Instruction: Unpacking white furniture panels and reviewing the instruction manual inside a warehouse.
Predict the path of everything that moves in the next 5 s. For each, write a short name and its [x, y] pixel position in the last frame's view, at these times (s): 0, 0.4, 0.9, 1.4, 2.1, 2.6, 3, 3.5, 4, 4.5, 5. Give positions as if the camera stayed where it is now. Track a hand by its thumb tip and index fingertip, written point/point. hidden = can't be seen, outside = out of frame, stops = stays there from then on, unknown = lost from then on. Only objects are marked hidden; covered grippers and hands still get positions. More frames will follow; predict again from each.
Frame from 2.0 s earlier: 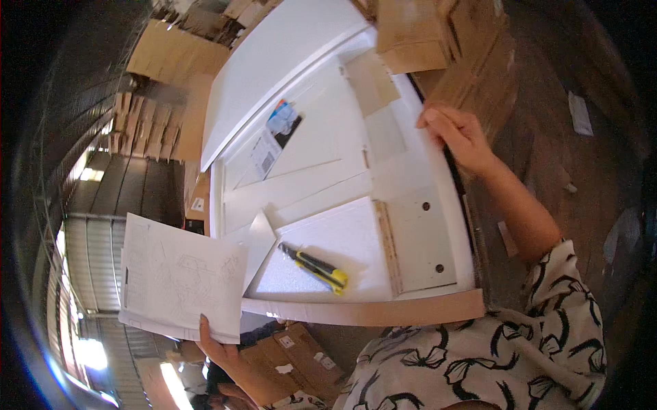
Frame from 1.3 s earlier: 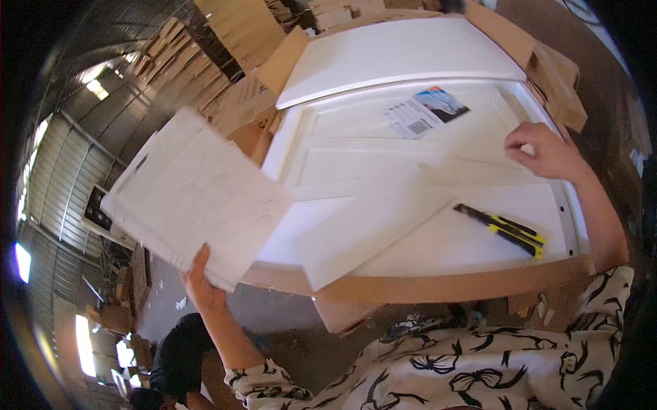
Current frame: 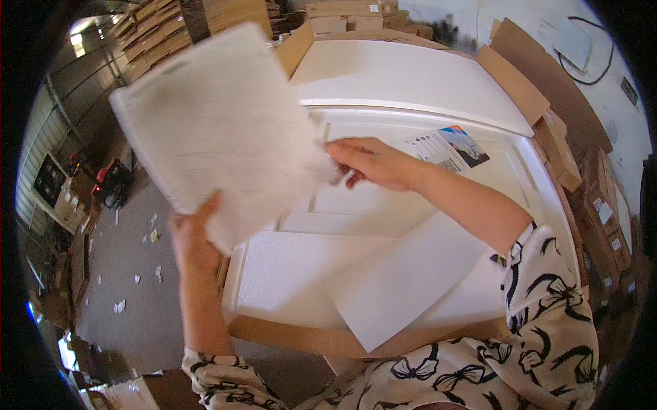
instruction manual: [221, 133] [174, 152] [164, 161] [171, 163] [168, 164] [164, 166] [160, 165] [169, 167] [194, 151] [203, 161] [212, 158]
narrow white slat: hidden [312, 163] [295, 166] [299, 177] [299, 177] [304, 176] [303, 175] [303, 170] [303, 170] hidden hidden
left hand: [218, 197]/[209, 186] [180, 198]/[167, 189] [161, 194]/[154, 189] [165, 195]/[158, 188] [163, 195]/[156, 188] [157, 195]/[151, 190] [154, 196]/[149, 190] [169, 196]/[161, 190] [205, 196]/[200, 180] [198, 200]/[197, 192] [206, 204]/[198, 187]
right hand: [334, 156]/[330, 159] [295, 196]/[292, 192] [298, 194]/[306, 191] [289, 170]/[276, 176] [296, 177]/[283, 182] [321, 180]/[311, 183] [320, 183]/[315, 184] [352, 175]/[334, 170] [532, 208]/[536, 208] [490, 200]/[497, 204] [515, 245]/[524, 235]

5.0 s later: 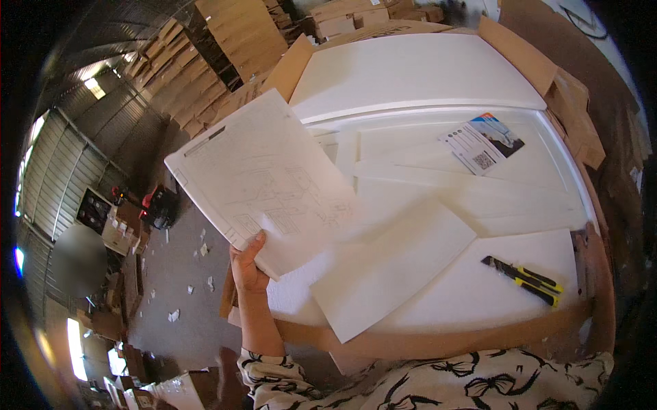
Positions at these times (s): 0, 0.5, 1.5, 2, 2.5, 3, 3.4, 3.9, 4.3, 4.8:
instruction manual: [262, 182] [293, 181] [312, 180] [311, 224] [443, 256] stops
white cabinet door panel: [452, 176] [452, 176] [452, 176] [473, 169] [469, 164] [464, 156] [456, 143] [428, 156] [446, 157] [440, 153]
left hand: [263, 235]/[251, 217] [288, 237]/[279, 216] [288, 231]/[280, 212] [275, 285]/[260, 261] [336, 266]/[318, 237] [583, 219]/[587, 219] [567, 222]/[561, 217] [573, 235]/[568, 229] [578, 239]/[571, 232] [576, 230]/[571, 224]
right hand: [581, 238]/[588, 225] [584, 229]/[589, 224] [582, 222]/[579, 216] [576, 190]/[576, 204] [566, 199]/[557, 204] [559, 192]/[552, 197] [551, 196]/[546, 196] [544, 165]/[537, 168] [565, 155]/[552, 162] [564, 152]/[550, 158]

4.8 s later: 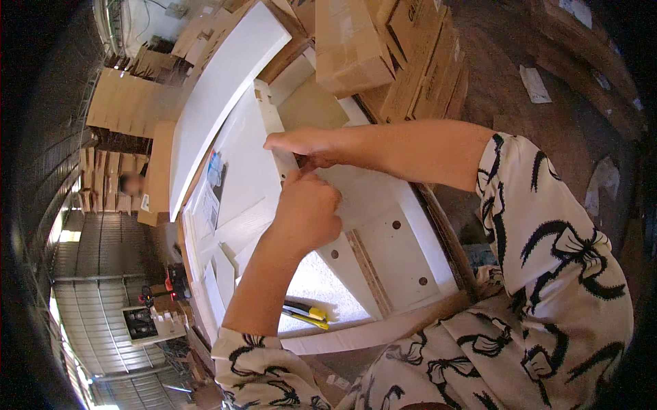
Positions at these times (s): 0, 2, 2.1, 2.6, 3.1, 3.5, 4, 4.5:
instruction manual: [218, 287] [218, 287] [218, 287] [218, 287] [218, 287] [218, 287] [218, 287] [208, 311]
white cabinet door panel: [238, 184] [143, 193] [140, 193] [186, 180] [241, 194] [244, 209] [208, 272] [194, 286]
white cabinet door panel: [281, 138] [253, 201] [253, 201] [258, 193] [285, 176] [276, 247] hidden hidden
left hand: [329, 225]/[320, 219] [231, 235]/[200, 227] [230, 234]/[199, 227] [265, 231]/[224, 221] [315, 230]/[280, 215] [261, 295]/[252, 290] [212, 336]/[212, 336] [211, 328]/[206, 319]
right hand: [266, 144]/[266, 156] [279, 124]/[286, 124] [285, 133]/[292, 130] [267, 171]/[271, 169] [272, 188]/[273, 158] [297, 165]/[296, 135] [346, 139]/[342, 114] [348, 131]/[342, 107]

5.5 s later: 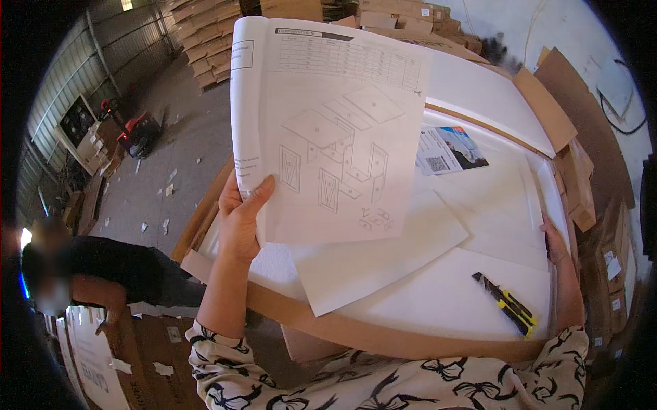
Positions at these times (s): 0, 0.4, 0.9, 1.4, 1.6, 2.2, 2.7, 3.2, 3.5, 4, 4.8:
instruction manual: [328, 131] [317, 134] [297, 132] [295, 132] [293, 132] [292, 131] [290, 130] [266, 120] [258, 117] stops
left hand: [273, 182]/[265, 161] [264, 181]/[256, 163] [250, 178]/[245, 162] [248, 177]/[241, 162] [248, 177]/[240, 162] [247, 176]/[239, 161] [246, 176]/[239, 161] [230, 174]/[221, 160] [223, 173]/[215, 160] stops

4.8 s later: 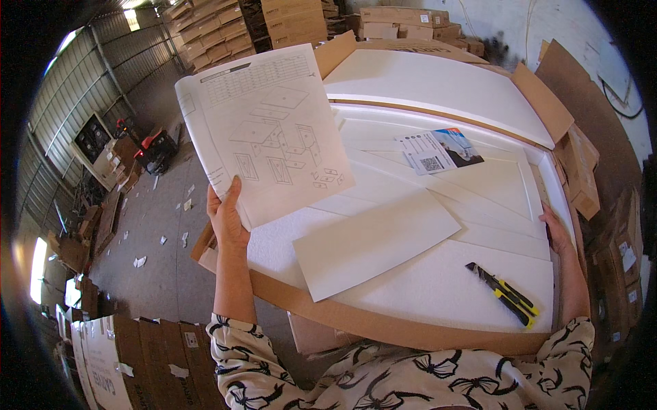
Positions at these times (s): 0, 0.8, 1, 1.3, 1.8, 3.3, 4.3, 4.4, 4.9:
instruction manual: [265, 133] [264, 134] [264, 133] [264, 133] [262, 133] [298, 249] [286, 248] [272, 250] [235, 238]
white cabinet door panel: [431, 183] [431, 183] [431, 183] [431, 183] [431, 183] [517, 191] [486, 182] [478, 184] [491, 184]
small thin white board: [376, 243] [376, 243] [376, 243] [376, 243] [376, 243] [371, 234] [370, 288] stops
left hand: [237, 180]/[231, 170] [237, 180]/[230, 169] [236, 180]/[230, 170] [236, 179]/[230, 169] [235, 180]/[229, 170] [390, 248]/[373, 205] [320, 243]/[310, 206] [263, 241]/[243, 200] [200, 235]/[197, 214]

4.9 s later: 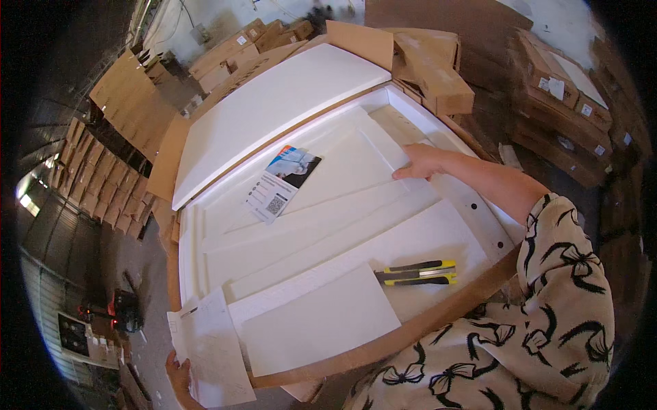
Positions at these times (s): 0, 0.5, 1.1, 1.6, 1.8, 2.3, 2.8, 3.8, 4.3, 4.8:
white cabinet door panel: [303, 205] [302, 211] [303, 213] [303, 203] [269, 167] [265, 154] [257, 145] [262, 124] stops
left hand: [188, 363]/[176, 351] [208, 327]/[202, 320] [212, 277]/[206, 284] [192, 274]/[193, 283] [174, 235]/[176, 239] [192, 216]/[180, 211] [227, 280]/[219, 276] [283, 282]/[280, 283] [287, 279]/[283, 279] [289, 279]/[271, 267]
right hand: [393, 179]/[403, 163] [404, 167]/[419, 145] [413, 149]/[419, 147] [408, 132]/[410, 126] [359, 94]/[367, 91] [322, 128]/[322, 105] [307, 142]/[299, 124] [411, 198]/[420, 186] [403, 192]/[415, 172] [398, 160]/[402, 147]

